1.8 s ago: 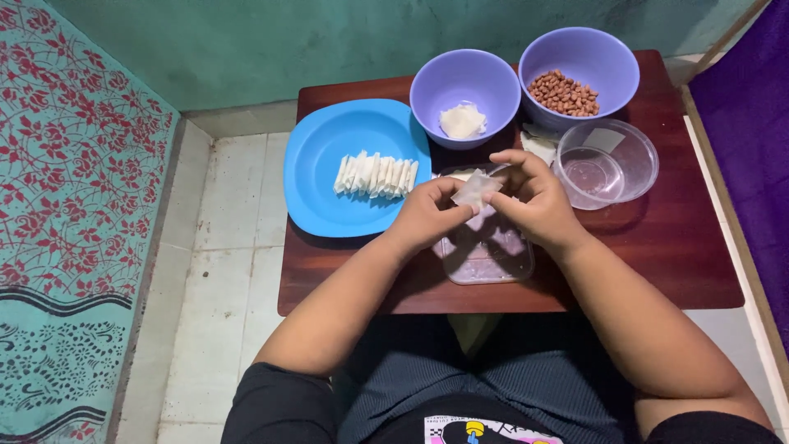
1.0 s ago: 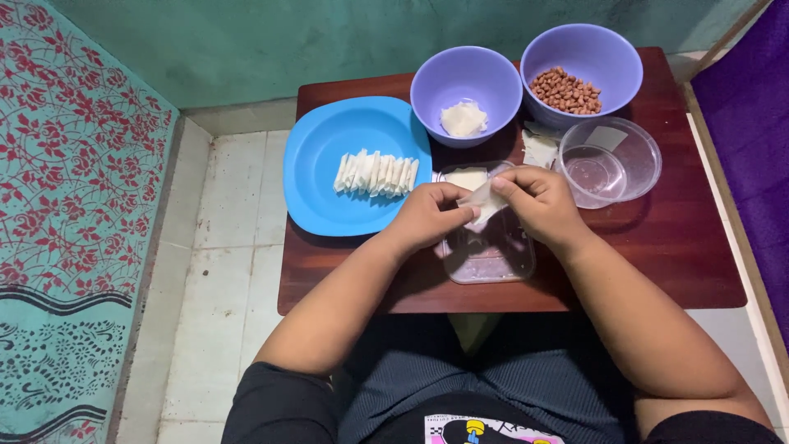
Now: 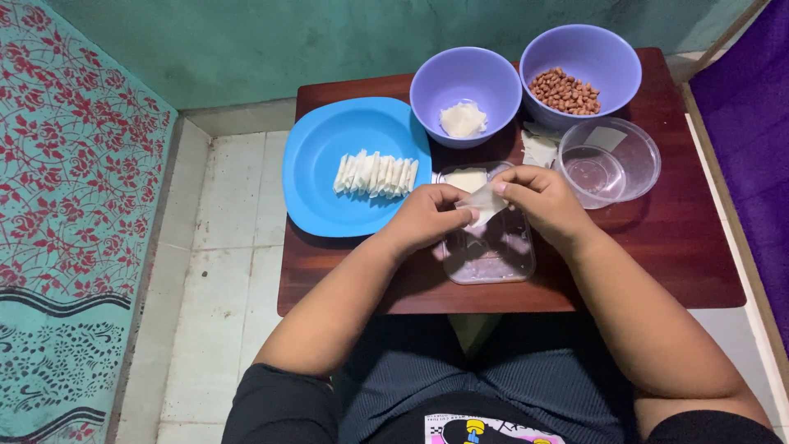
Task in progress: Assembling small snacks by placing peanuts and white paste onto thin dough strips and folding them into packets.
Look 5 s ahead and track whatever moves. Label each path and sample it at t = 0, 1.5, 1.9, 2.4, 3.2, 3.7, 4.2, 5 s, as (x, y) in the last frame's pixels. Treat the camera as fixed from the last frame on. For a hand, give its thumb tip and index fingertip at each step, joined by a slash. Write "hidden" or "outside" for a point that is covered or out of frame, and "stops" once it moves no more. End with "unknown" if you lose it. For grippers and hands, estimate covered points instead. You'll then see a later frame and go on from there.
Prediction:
thin white dough wrapper: (485, 201) (463, 169) (470, 174) (471, 173) (470, 174) (468, 176) (471, 183) (472, 188)
left hand: (469, 219)/(475, 210) (459, 184)/(458, 176) (464, 190)/(464, 178) (466, 191)/(467, 181) (469, 195)/(470, 181) (469, 194)/(471, 185) (466, 200)/(468, 186) (464, 198)/(468, 191)
right hand: (497, 189)/(492, 189) (500, 184)/(500, 177) (481, 193)/(478, 191) (479, 194)/(478, 193) (479, 194)/(478, 190) (478, 196)/(474, 192) (475, 199)/(474, 196) (481, 194)/(479, 197)

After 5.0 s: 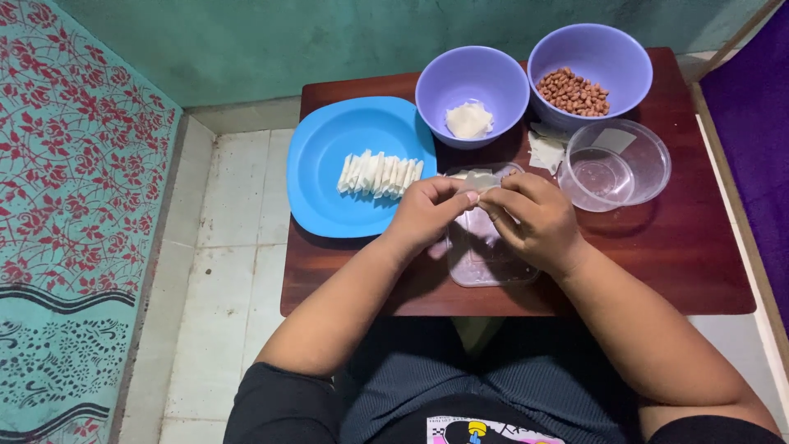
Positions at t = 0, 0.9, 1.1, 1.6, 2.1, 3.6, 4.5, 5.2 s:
right hand: (488, 195)/(485, 198) (485, 198)/(484, 197) (484, 197)/(483, 194) (486, 190)/(487, 181) (486, 193)/(485, 195) (493, 223)/(492, 189) (490, 197)/(496, 153) (483, 198)/(479, 190)

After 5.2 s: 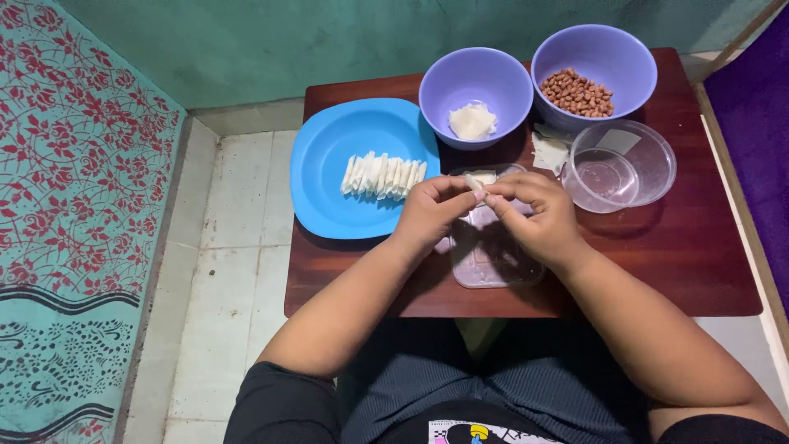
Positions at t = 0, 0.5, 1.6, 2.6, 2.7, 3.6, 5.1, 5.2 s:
thin white dough wrapper: (475, 185) (479, 185) (477, 185) (472, 184) (453, 169) (358, 164) stops
left hand: (478, 196)/(477, 189) (488, 197)/(478, 184) (478, 192)/(471, 178) (469, 197)/(467, 182) (447, 183)/(448, 171) (356, 169)/(355, 159) (347, 167)/(352, 170) (349, 168)/(353, 171)
right hand: (485, 198)/(481, 190) (487, 195)/(486, 188) (480, 202)/(480, 193) (474, 206)/(473, 195) (471, 211)/(468, 193) (472, 207)/(470, 193) stops

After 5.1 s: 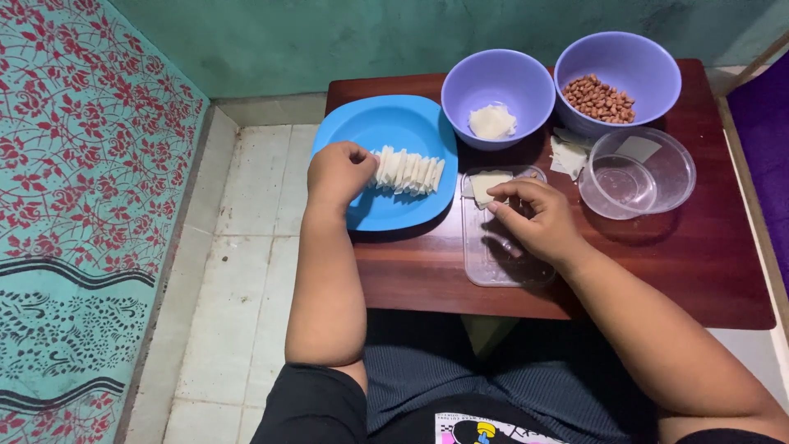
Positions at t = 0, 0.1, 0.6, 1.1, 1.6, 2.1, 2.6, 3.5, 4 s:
left hand: (364, 163)/(369, 166) (367, 163)/(370, 166) (446, 156)/(447, 150) (483, 179)/(488, 174) (475, 169)/(483, 161) (495, 202)/(494, 180) (495, 198)/(494, 186) (488, 198)/(492, 185) (483, 184)/(484, 177)
right hand: (491, 204)/(490, 193) (491, 205)/(491, 193) (511, 196)/(509, 183) (501, 204)/(502, 196) (499, 189)/(498, 189) (511, 190)/(509, 180) (519, 186)/(514, 191) (516, 188)/(519, 170) (515, 194)/(516, 182)

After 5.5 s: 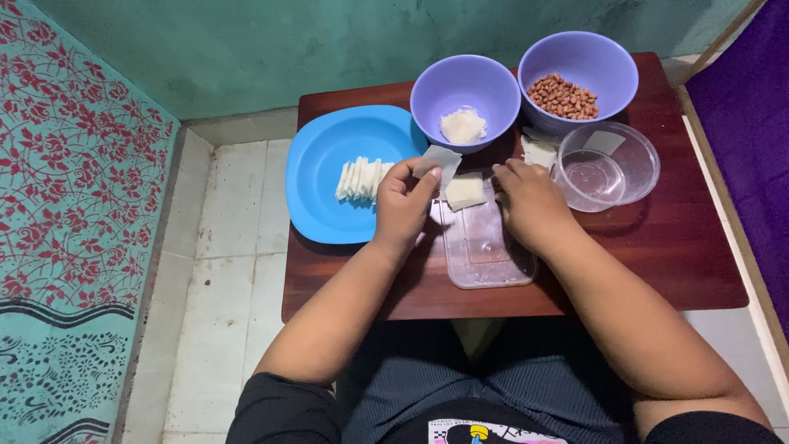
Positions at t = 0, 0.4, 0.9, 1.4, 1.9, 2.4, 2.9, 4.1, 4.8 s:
thin white dough wrapper: (438, 166) (437, 165) (446, 168) (444, 167) (451, 165) (455, 170) stops
handful of peanuts: hidden hidden hidden hidden hidden hidden (555, 98) hidden (499, 183)
left hand: (437, 172)/(435, 165) (437, 173)/(434, 164) (443, 175)/(442, 166) (443, 174)/(441, 167) (449, 172)/(446, 162) (452, 177)/(450, 168) (455, 177)/(455, 166) (454, 179)/(452, 170) (448, 177)/(448, 170)
right hand: (503, 198)/(496, 169) (519, 195)/(502, 171) (519, 201)/(494, 189) (512, 198)/(497, 183) (572, 147)/(558, 129) (549, 121)/(546, 98) (564, 108)/(558, 102) (506, 183)/(496, 181) (507, 196)/(496, 182)

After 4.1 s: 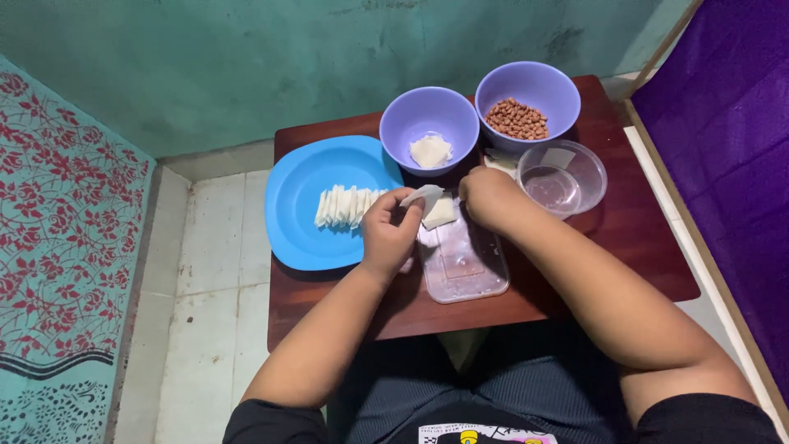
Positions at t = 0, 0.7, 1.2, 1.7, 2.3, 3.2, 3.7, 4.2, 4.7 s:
right hand: (472, 202)/(462, 201) (471, 215)/(461, 202) (465, 260)/(454, 257) (488, 209)/(486, 208) (493, 208)/(492, 205) (511, 221)/(500, 212) (499, 218)/(499, 219) (483, 213)/(480, 209) (481, 220)/(477, 215)

